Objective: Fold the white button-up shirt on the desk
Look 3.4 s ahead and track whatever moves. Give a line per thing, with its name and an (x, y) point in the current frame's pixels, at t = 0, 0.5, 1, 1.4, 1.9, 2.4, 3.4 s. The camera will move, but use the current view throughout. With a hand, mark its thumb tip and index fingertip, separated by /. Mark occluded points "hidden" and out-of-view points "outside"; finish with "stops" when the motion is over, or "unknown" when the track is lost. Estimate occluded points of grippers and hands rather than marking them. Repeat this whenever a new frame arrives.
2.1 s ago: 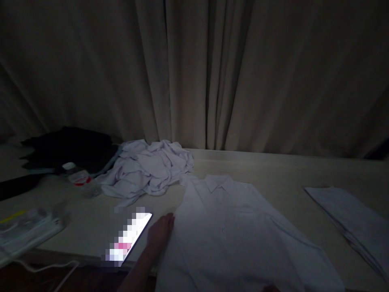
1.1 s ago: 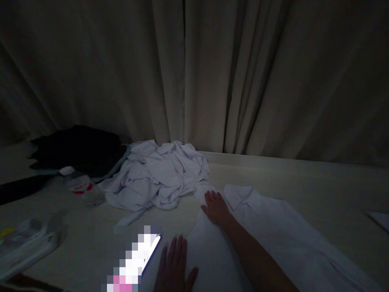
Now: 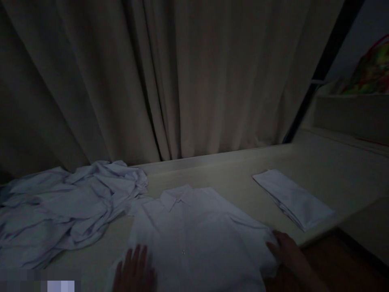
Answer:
white button-up shirt: (191, 247) (186, 246) (182, 248) (182, 247) (182, 245) (186, 245) (186, 248)
right hand: (271, 241)/(273, 233) (277, 197)/(274, 196) (283, 224)/(281, 212) (291, 211)/(297, 207) (293, 200)/(295, 202) (271, 122)/(272, 119) (264, 117)/(266, 116)

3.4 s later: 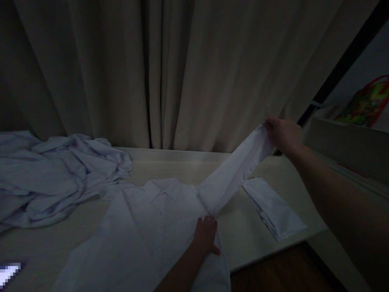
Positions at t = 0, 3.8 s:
left hand: (222, 256)/(217, 222) (221, 241)/(221, 227)

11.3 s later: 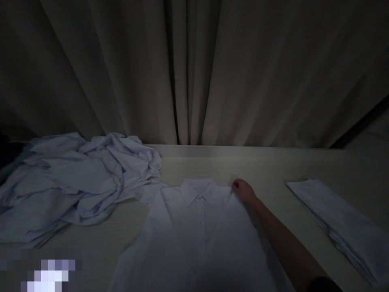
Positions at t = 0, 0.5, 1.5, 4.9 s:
white button-up shirt: (201, 246) (199, 240) (200, 239) (202, 269)

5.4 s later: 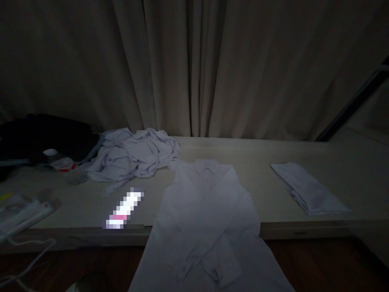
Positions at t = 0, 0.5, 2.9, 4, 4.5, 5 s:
white button-up shirt: (208, 225) (207, 225) (206, 207) (205, 191) stops

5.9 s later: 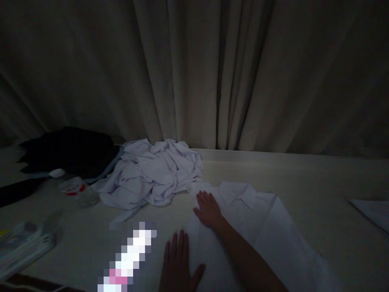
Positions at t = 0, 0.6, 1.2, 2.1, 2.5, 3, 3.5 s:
left hand: (198, 265)/(188, 236) (197, 266)/(186, 237) (273, 223)/(268, 206) (289, 219)/(280, 199) (299, 230)/(287, 202) (309, 254)/(302, 225) (311, 252)/(299, 224)
right hand: (194, 209)/(197, 195) (197, 208)/(202, 192) (308, 267)/(312, 245) (303, 274)/(317, 254) (305, 277)/(310, 252) (310, 277)/(319, 254) (314, 276)/(315, 255)

